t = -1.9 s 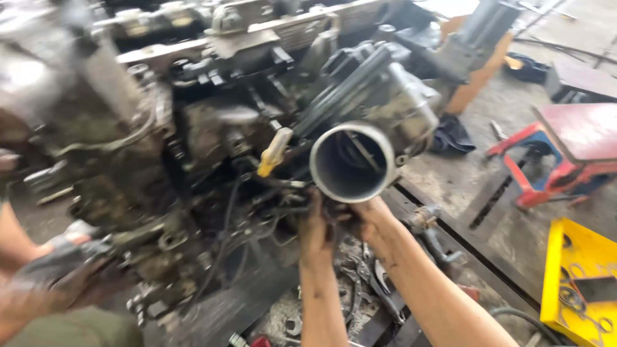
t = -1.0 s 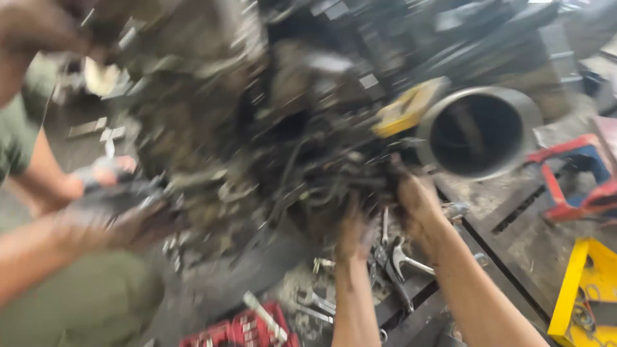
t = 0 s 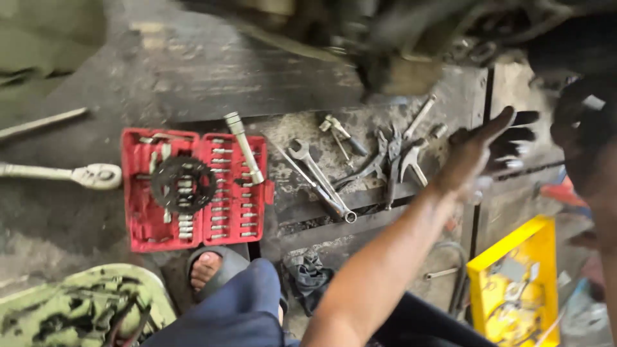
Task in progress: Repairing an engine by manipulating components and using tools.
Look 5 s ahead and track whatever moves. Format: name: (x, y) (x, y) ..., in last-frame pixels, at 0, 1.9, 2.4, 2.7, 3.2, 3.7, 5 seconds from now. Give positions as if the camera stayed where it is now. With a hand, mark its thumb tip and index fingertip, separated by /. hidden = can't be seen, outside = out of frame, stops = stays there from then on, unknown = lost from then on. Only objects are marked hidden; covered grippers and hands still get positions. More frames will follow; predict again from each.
pale green metal tray: (82, 313) (82, 313) (82, 313) (82, 313) (82, 313) outside outside
left hand: (505, 115)/(531, 126) (25, 237)/(42, 222) (116, 187)/(110, 172) (292, 311)/(286, 274) outside outside outside

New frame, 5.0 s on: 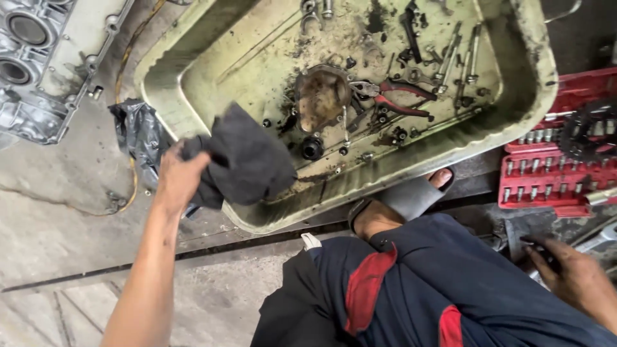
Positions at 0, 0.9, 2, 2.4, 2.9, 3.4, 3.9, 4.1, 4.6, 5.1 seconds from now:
large black cloth: (239, 161) (244, 149) (490, 62) (490, 62) (490, 62) (490, 62) (490, 62) hidden hidden hidden
small steel bolt: hidden hidden hidden hidden (526, 143) outside outside outside outside hidden
left hand: (206, 152)/(207, 145) (195, 122)/(180, 132) (483, 146)/(485, 142) (528, 142)/(529, 134) (519, 158)/(514, 162) outside outside outside outside unknown
right hand: (533, 257)/(531, 239) (551, 262)/(554, 249) (616, 312)/outside outside outside outside outside outside outside unknown

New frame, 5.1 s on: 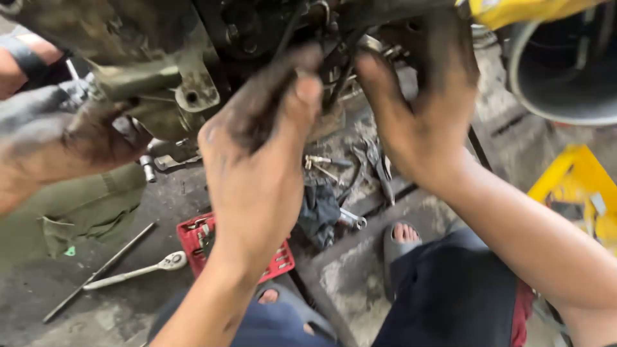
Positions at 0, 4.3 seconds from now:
left hand: (310, 85)/(310, 59) (219, 52)/(227, 50)

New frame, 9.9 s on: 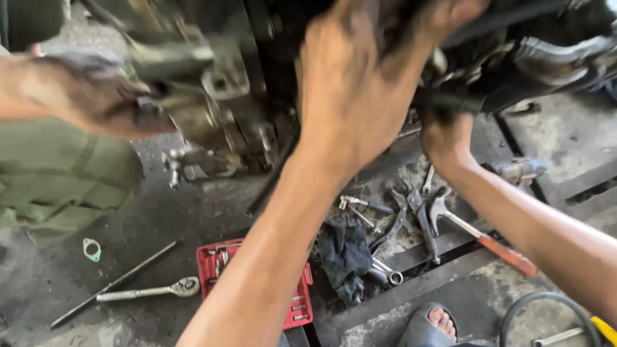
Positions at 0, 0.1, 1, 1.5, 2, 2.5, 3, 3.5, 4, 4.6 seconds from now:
small metal socket tool: hidden hidden hidden (392, 206) (320, 49) outside hidden hidden hidden outside
right hand: (421, 106)/(426, 94) (431, 117)/(441, 99) (313, 199)/(307, 189) (390, 214)/(387, 207) (352, 84)/(326, 52) (310, 42)/(311, 24) (333, 61)/(348, 40) (326, 43)/(309, 12) (307, 12)/outside (329, 27)/(315, 6)

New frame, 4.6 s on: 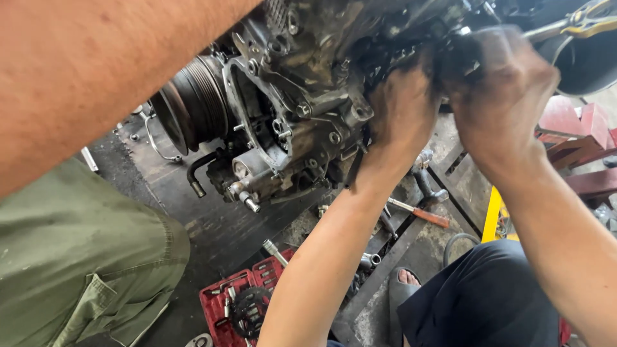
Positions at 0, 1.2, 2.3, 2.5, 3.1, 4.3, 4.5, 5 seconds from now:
small metal socket tool: (463, 32) (451, 55) (451, 58) (452, 60) (456, 58) (446, 64) (453, 63) (472, 60)
left hand: (439, 73)/(432, 47) (430, 88)/(431, 59) (428, 85)/(428, 67) (430, 84)/(427, 65) (435, 82)/(430, 61) (426, 76)/(423, 69) (429, 73)/(424, 73) (445, 74)/(434, 75)
right hand: (457, 62)/(468, 50) (456, 77)/(464, 60) (454, 72)/(467, 68) (453, 72)/(468, 64) (456, 72)/(474, 63) (456, 76)/(464, 62) (458, 74)/(470, 57) (469, 87)/(490, 63)

